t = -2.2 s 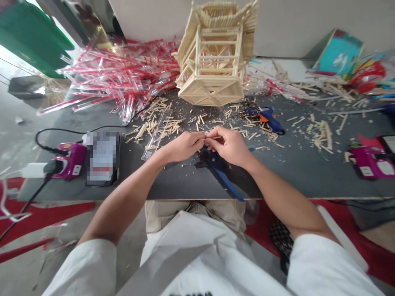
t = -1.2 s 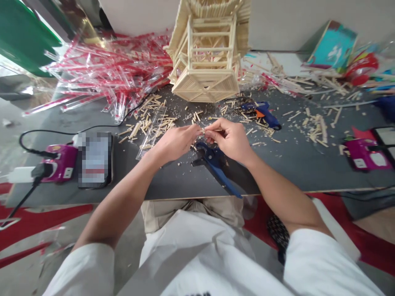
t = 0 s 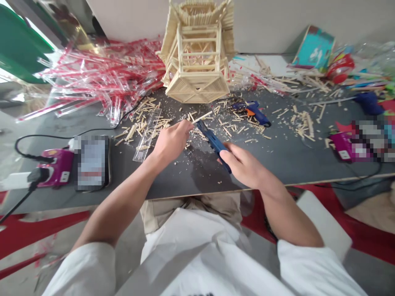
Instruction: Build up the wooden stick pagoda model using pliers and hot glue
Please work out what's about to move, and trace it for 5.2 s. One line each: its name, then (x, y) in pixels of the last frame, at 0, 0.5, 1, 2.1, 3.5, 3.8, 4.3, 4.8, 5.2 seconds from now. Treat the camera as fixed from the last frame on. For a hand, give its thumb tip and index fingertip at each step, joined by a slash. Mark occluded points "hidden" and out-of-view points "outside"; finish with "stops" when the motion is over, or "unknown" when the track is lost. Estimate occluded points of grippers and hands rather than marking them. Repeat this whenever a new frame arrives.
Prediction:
blue cutting pliers: (215, 143) (207, 140) (204, 139) (207, 142) (243, 131) stops
short wooden stick: (199, 118) (197, 126) (196, 127) (197, 134) hidden hidden (192, 128) stops
short wooden stick: hidden hidden hidden hidden (206, 132) (205, 127) (196, 127) stops
left hand: (184, 133)/(191, 133) (191, 133)/(190, 140) (190, 133)/(189, 140) (190, 140)/(191, 141) (190, 130)/(195, 128) (192, 131)/(196, 128) (190, 129)/(194, 129) (192, 131)/(192, 133) (192, 131)/(192, 132)
right hand: (221, 149)/(219, 156) (212, 146)/(212, 155) (210, 148)/(209, 153) (209, 145)/(213, 164) (209, 135)/(211, 134) (208, 129)/(206, 133) (194, 128)/(195, 127) (196, 125)/(197, 127) (198, 125)/(197, 126)

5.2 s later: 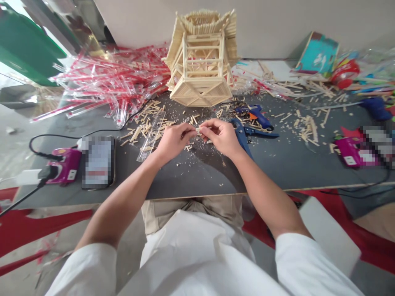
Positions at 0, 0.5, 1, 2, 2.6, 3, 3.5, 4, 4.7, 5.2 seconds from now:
blue cutting pliers: (244, 133) (244, 133) (244, 133) (244, 133) (244, 133) (244, 133) (244, 133) (246, 136) (217, 145) (207, 142)
left hand: (195, 133)/(195, 134) (197, 133)/(195, 134) (198, 133)/(195, 133) (197, 135)/(196, 133) (199, 135)/(196, 135) (197, 132)/(196, 136) (196, 131)/(195, 134) (196, 130)/(195, 133) (191, 125)/(191, 127) (193, 127)/(192, 130)
right hand: (200, 128)/(200, 129) (200, 129)/(200, 130) (200, 130)/(200, 130) (198, 132)/(199, 132) (198, 132)/(200, 133) (204, 131)/(207, 126) (239, 155)/(256, 133) (249, 144)/(256, 133) (209, 147)/(214, 157) (201, 149)/(209, 159)

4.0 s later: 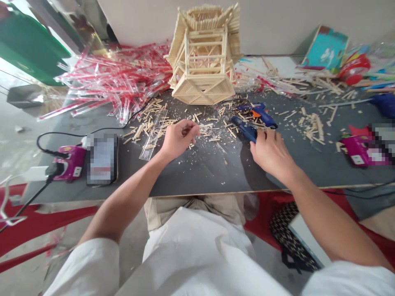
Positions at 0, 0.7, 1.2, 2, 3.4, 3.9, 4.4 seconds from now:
blue cutting pliers: (249, 133) (219, 142) (209, 140) (209, 133) (214, 153) stops
blue hot glue gun: (260, 113) (260, 113) (260, 113) (260, 113) (260, 113) (264, 111) (345, 5)
short wooden stick: (199, 127) (193, 122) (194, 125) (193, 119) (220, 59) (183, 47) (168, 42)
short wooden stick: (206, 126) (198, 121) (198, 123) hidden hidden hidden hidden
left hand: (198, 128)/(197, 132) (193, 123)/(193, 125) (195, 125)/(194, 128) (192, 121)/(192, 123) (225, 53)/(213, 62) (189, 45)/(176, 52) (172, 42)/(166, 44)
right hand: (252, 142)/(259, 132) (212, 145)/(216, 155) (203, 147)/(211, 157) (212, 142)/(214, 154) (254, 88)/(256, 81) (267, 108)/(275, 105) (297, 44)/(341, 21)

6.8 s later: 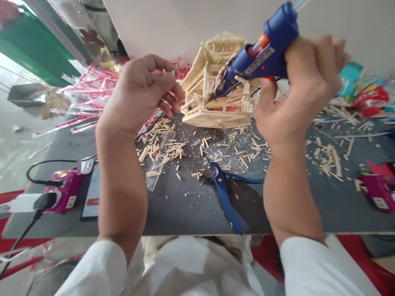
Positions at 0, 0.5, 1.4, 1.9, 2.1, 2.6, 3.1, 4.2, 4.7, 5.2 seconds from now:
blue hot glue gun: (262, 54) (276, 48) (273, 52) (343, 38) (319, 97) (301, 123) (287, 146) stops
short wooden stick: (173, 73) (181, 83) (185, 93) (190, 94) (191, 97) (194, 100) (195, 93) (193, 92) (194, 92) (196, 94)
short wooden stick: hidden hidden hidden hidden hidden (200, 108) (201, 99) (203, 101) (205, 99) (204, 98)
left hand: (185, 79)/(178, 80) (193, 89)/(185, 90) (191, 101)/(183, 97) (199, 100)/(191, 99) (195, 104)/(194, 102) (202, 110)/(202, 106) (205, 107)/(201, 99) (200, 101)/(195, 97) stops
right hand: (256, 85)/(270, 37) (262, 79)/(282, 35) (264, 77)/(276, 44) (300, 85)/(328, 50) (294, 128)/(315, 120) (257, 92)/(253, 81) (203, 108)/(197, 97) (206, 96)/(204, 102) (209, 94)/(207, 95) (208, 94)/(206, 94)

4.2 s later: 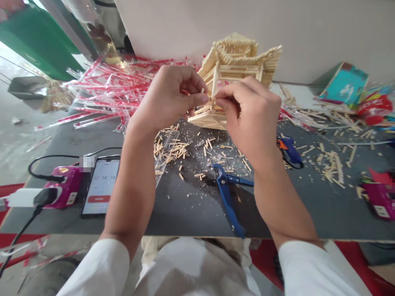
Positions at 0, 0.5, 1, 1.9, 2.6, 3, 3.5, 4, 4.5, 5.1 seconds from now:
short wooden stick: (203, 92) (204, 92) (207, 94) hidden (214, 91) (218, 95) (218, 96) (217, 96) (216, 92) (258, 106)
short wooden stick: (214, 102) (215, 99) (214, 99) (236, 84) (227, 90) (219, 101) (218, 102) (218, 102) (222, 98) hidden
left hand: (210, 101)/(205, 97) (209, 102)/(205, 97) (212, 103)/(208, 98) (254, 106)/(234, 85) (216, 98)/(214, 95) (216, 98)/(220, 98) (216, 99)/(218, 99) (216, 101)/(217, 100) (217, 97)/(216, 92) (260, 111)/(259, 108)
right hand: (217, 96)/(214, 102) (220, 95)/(217, 96) (219, 95)/(216, 95) (244, 84)/(236, 86) (232, 98)/(225, 102) (225, 103)/(217, 112) (225, 105)/(215, 113) (226, 104)/(216, 111) (231, 106)/(228, 103) (261, 106)/(269, 96)

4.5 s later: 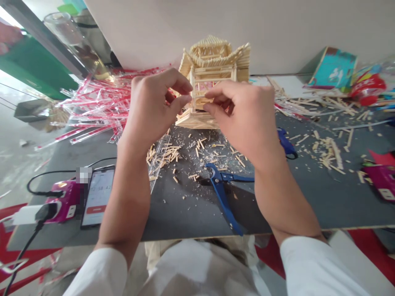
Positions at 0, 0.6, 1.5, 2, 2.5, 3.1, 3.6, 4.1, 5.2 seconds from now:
blue hot glue gun: (286, 143) hidden hidden (302, 109) (302, 92) (304, 48) (299, 49) (302, 51) (313, 42)
short wooden stick: (190, 95) (223, 105) (204, 108) (199, 102) (199, 104) stops
left hand: (192, 100)/(191, 95) (224, 109)/(225, 106) (201, 114)/(193, 112) (198, 111)/(193, 101) unknown
right hand: (206, 106)/(202, 104) (220, 105)/(229, 94) unknown

